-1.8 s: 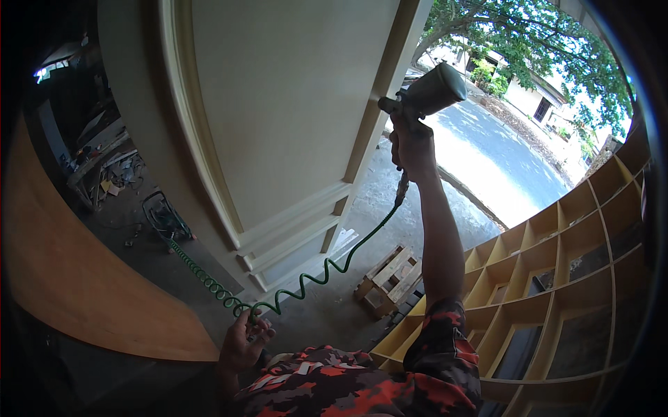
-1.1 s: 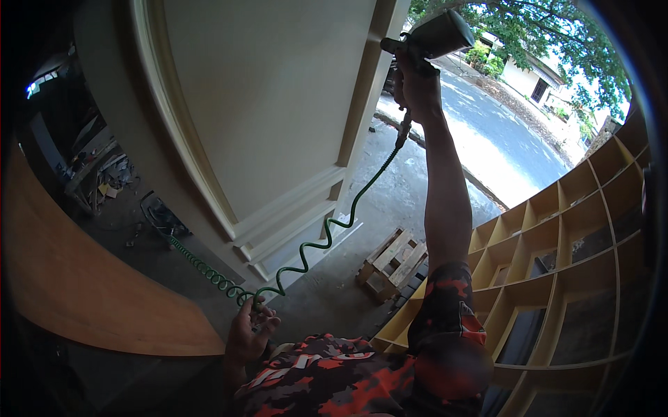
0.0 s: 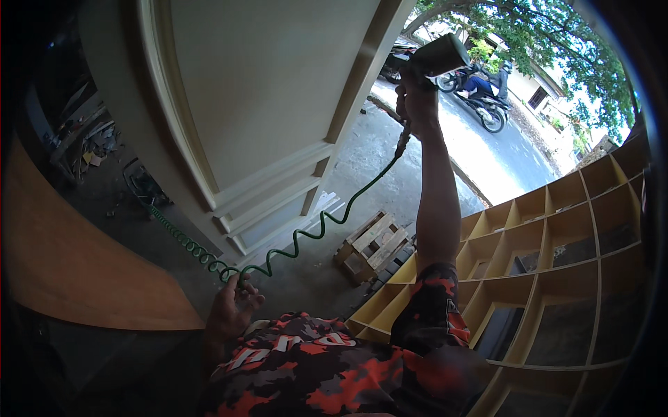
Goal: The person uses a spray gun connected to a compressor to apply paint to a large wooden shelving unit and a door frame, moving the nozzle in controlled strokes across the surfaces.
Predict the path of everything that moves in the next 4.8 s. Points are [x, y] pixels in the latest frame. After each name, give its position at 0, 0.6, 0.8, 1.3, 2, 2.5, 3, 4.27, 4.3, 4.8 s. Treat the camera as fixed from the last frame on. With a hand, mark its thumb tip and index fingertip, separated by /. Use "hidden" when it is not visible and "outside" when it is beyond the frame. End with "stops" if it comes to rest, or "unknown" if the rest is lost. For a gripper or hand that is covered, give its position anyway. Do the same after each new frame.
metal spray gun with paint cup: [424, 66] [416, 55] [385, 90] [340, 169] [380, 79] [454, 1] [355, 99] [398, 5] outside hidden
green coiled air hose: [248, 269] [241, 264] [239, 272] [238, 289] [235, 276] [219, 260] [222, 279] [215, 269] [212, 268] [161, 240]
left hand: [260, 299]/[250, 279] [255, 293]/[244, 276] [252, 298]/[243, 282] [250, 307]/[239, 296] [249, 301]/[240, 286] [244, 294]/[233, 277] [237, 305]/[229, 290] [238, 299]/[230, 284] [236, 298]/[228, 281] [230, 308]/[207, 242]
right hand: [400, 67]/[400, 83] [389, 62]/[385, 83] [362, 105]/[360, 119] [323, 183]/[325, 192] [354, 90]/[354, 109] outside/[398, 6] [327, 119]/[330, 137] [369, 28]/[374, 53] [378, 3]/[383, 28] unknown

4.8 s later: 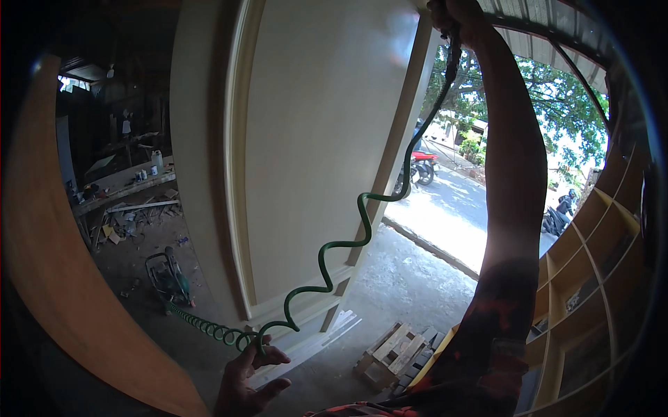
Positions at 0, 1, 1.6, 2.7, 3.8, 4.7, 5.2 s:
metal spray gun with paint cup: [453, 47] [438, 91] [361, 242] [336, 231] [440, 39] [377, 172] [315, 300]
green coiled air hose: [273, 325] [261, 330] [244, 365] [234, 362] [241, 325] [193, 358] [194, 384]
left hand: [293, 384]/[269, 338] [267, 371]/[257, 345] [247, 387]/[242, 377] [236, 384]/[230, 375] [267, 382]/[242, 326] [212, 386]/[209, 370] [200, 400]/[202, 391]
right hand: outside [415, 100]/[418, 122] [337, 261]/[338, 270] [312, 251]/[312, 262] outside [345, 199]/[342, 209] [288, 317]/[289, 322]

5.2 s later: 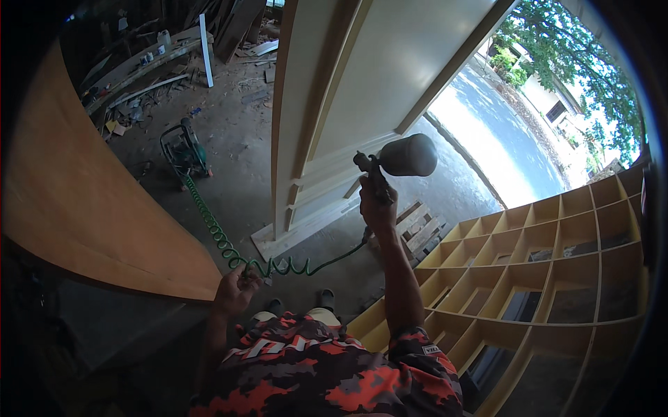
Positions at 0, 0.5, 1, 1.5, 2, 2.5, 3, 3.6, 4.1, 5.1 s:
metal spray gun with paint cup: [390, 165] [345, 208] [337, 256] [320, 272] [315, 278] [295, 261] [287, 261] [275, 261] [284, 269] [282, 261]
green coiled air hose: [250, 265] [240, 280] [243, 276] [235, 251] [240, 242] [233, 238] [242, 231] [236, 220] [228, 227] [220, 226]
left hand: [254, 283]/[253, 271] [249, 297]/[248, 289] [258, 295]/[250, 285] [274, 268]/[281, 265] [272, 274]/[278, 275] [259, 265]/[263, 260] [255, 266]/[257, 259] [241, 263]/[245, 258] [245, 267]/[255, 272] [246, 259]/[249, 260]
right hand: [360, 180]/[359, 185] [325, 224]/[326, 219] [313, 269]/[312, 266] [298, 290]/[295, 287] [302, 297]/[297, 289] [279, 283]/[275, 278] [272, 282]/[268, 267] [261, 282]/[256, 271] [270, 293]/[265, 282] [260, 275]/[256, 264]

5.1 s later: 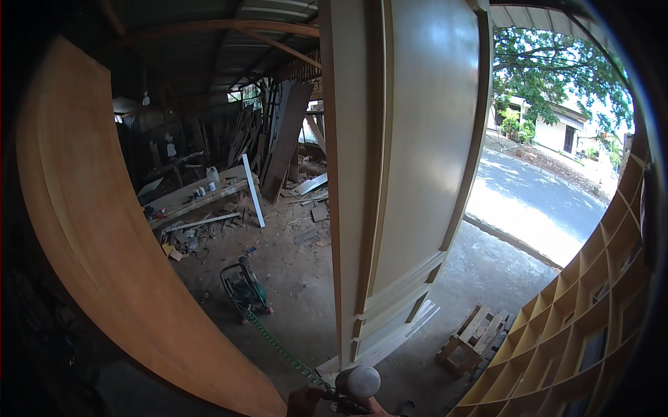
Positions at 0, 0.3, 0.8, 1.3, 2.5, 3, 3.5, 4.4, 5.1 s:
metal spray gun with paint cup: [355, 388] [351, 384] [353, 384] [354, 384] [355, 385] [355, 385] [354, 384] [383, 367] [408, 355]
green coiled air hose: [292, 360] [293, 361] [292, 355] [292, 357] [296, 358] [295, 359] [296, 359] [361, 327] [392, 340]
right hand: [334, 401]/[329, 392] [329, 396]/[324, 387] [331, 394]/[325, 385] [334, 393]/[327, 385] [346, 412]/[338, 404] [347, 413]/[339, 401] [344, 410]/[337, 400] [394, 389]/[381, 383] [413, 371]/[399, 364]

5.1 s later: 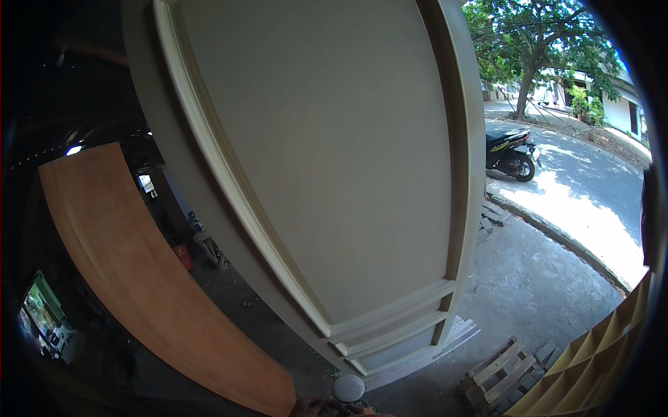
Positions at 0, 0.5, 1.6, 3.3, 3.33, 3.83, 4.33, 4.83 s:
metal spray gun with paint cup: [348, 394] [351, 392] [352, 396] [352, 406] stops
green coiled air hose: [336, 374] [312, 353] [333, 376] [345, 374] stops
right hand: [342, 412]/[335, 399] [344, 410]/[338, 394] outside/[341, 402] outside/[348, 416] stops

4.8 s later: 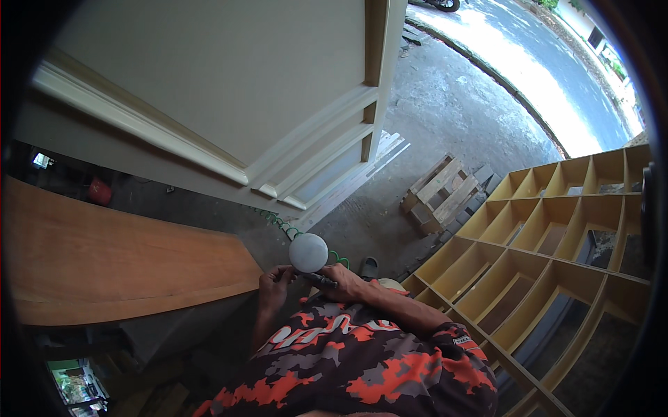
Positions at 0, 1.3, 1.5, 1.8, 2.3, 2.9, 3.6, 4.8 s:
metal spray gun with paint cup: [309, 261] [312, 259] [312, 258] [313, 259] [314, 260] [315, 261] [326, 251] [402, 203]
green coiled air hose: [286, 227] [286, 227] [284, 227] [286, 228] [286, 228] [287, 228] [293, 233] [313, 227]
left hand: [291, 269]/[294, 271] [293, 266]/[296, 267] [293, 266]/[296, 267] [294, 267]/[296, 268] [294, 267]/[297, 268] [293, 269]/[296, 270] [300, 254]/[303, 258] [339, 252]/[332, 248]
right hand: [315, 287]/[307, 275] [317, 285]/[309, 274] [318, 283]/[309, 273] [318, 282]/[309, 272] [316, 284]/[309, 274] [317, 283]/[310, 275] [321, 276]/[317, 264] [379, 210]/[379, 211]

